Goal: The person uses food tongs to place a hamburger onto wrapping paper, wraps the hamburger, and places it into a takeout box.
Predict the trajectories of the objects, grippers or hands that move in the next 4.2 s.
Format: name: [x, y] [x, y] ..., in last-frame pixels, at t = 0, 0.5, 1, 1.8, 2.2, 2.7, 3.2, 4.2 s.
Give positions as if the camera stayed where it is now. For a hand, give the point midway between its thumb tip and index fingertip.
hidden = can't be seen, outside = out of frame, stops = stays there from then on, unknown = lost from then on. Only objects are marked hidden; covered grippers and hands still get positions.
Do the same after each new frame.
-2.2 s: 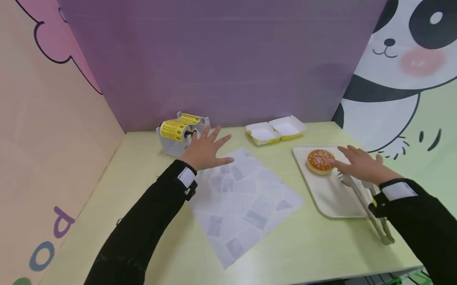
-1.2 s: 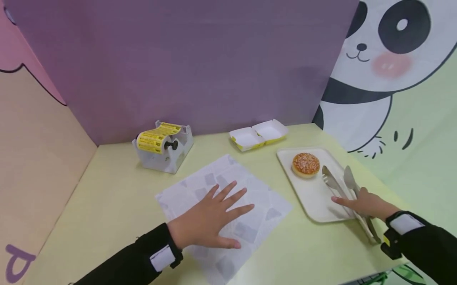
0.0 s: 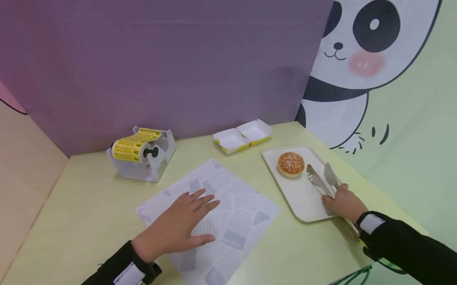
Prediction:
metal food tongs: [334, 195] [336, 191] [330, 188] [315, 186] [315, 185] [314, 183] [269, 197] [253, 202]
sesame bun hamburger: [291, 164] [291, 164] [291, 164] [283, 162] [283, 163] [281, 159] [222, 188] [208, 203]
left hand: [218, 219] [214, 222] [213, 222] [210, 220] [211, 217] [198, 215] [168, 216] [168, 219]
right hand: [333, 194] [330, 191] [327, 186] [311, 185] [313, 186] [312, 185] [270, 198] [254, 205]

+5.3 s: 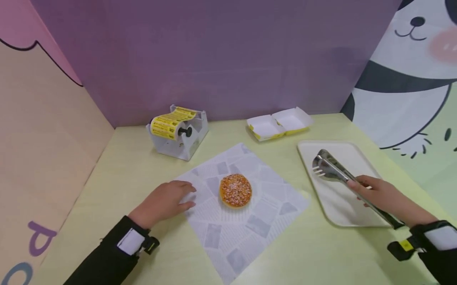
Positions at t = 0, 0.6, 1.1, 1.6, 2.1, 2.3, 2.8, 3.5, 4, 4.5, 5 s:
metal food tongs: [353, 184] [381, 181] [382, 183] [382, 185] [382, 187] [387, 187] stops
left hand: [196, 199] [197, 199] [197, 199] [197, 199] [196, 197] [197, 193] [213, 170] [219, 160] stops
right hand: [349, 183] [379, 184] [381, 185] [380, 186] [382, 179] [365, 165] [286, 158] [260, 160] [257, 160] [258, 158] [251, 150]

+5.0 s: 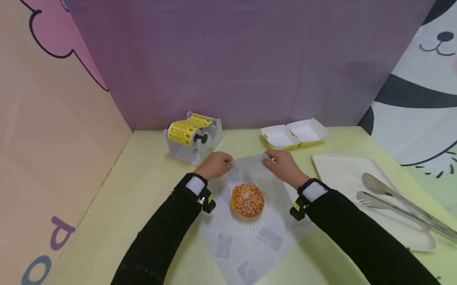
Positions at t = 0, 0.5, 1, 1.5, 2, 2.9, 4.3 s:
left hand: [235, 164] [242, 173] [245, 194] [245, 215] [248, 207] [250, 205] [243, 205]
right hand: [265, 159] [255, 173] [254, 196] [254, 211] [253, 207] [249, 208] [258, 265]

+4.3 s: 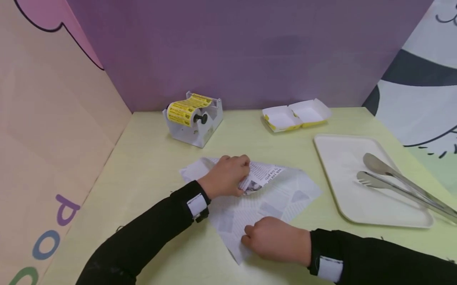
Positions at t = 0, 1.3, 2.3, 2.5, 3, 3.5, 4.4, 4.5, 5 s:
newsprint-patterned wrapping paper: [250, 200] [251, 192] [250, 186] stops
left hand: [243, 187] [246, 186] [250, 175] [249, 179] [243, 176] [245, 165] stops
right hand: [256, 242] [261, 216] [258, 171] [257, 168] [256, 166] stops

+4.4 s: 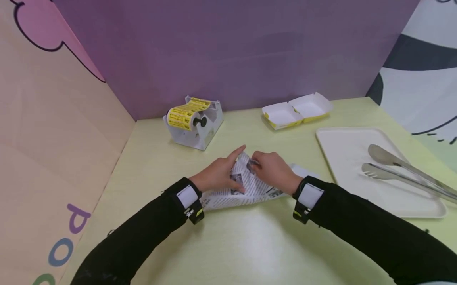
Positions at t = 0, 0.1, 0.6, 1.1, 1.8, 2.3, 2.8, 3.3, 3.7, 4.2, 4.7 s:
newsprint-patterned wrapping paper: [252, 186] [252, 186] [251, 186] [251, 187] [251, 190] [250, 190] [252, 188] [251, 187] [251, 189] [254, 199] [255, 201]
left hand: [246, 167] [246, 166] [246, 167] [244, 175] [242, 184] [245, 184] [251, 186] [247, 190] [246, 195] [246, 201] [237, 185]
right hand: [253, 164] [253, 165] [255, 164] [249, 165] [250, 170] [251, 175] [252, 175] [255, 178] [256, 191] [259, 183] [254, 186]

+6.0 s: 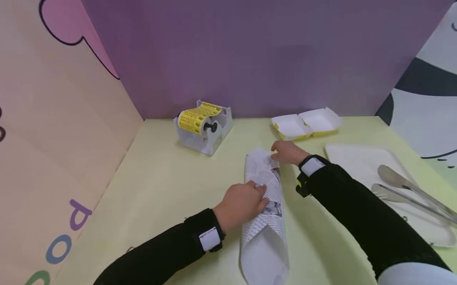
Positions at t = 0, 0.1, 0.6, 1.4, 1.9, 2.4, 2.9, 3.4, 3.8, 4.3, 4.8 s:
newsprint-patterned wrapping paper: [266, 210] [266, 210] [265, 211] [263, 211] [263, 207] [266, 207] [268, 211] [267, 217] [265, 220] stops
left hand: [267, 193] [267, 194] [267, 195] [266, 195] [265, 196] [263, 199] [261, 200] [266, 192] [264, 195] [259, 188] [259, 172]
right hand: [272, 154] [272, 154] [277, 156] [267, 153] [267, 149] [271, 151] [266, 169] [266, 186] [267, 194] [269, 204] [267, 204]

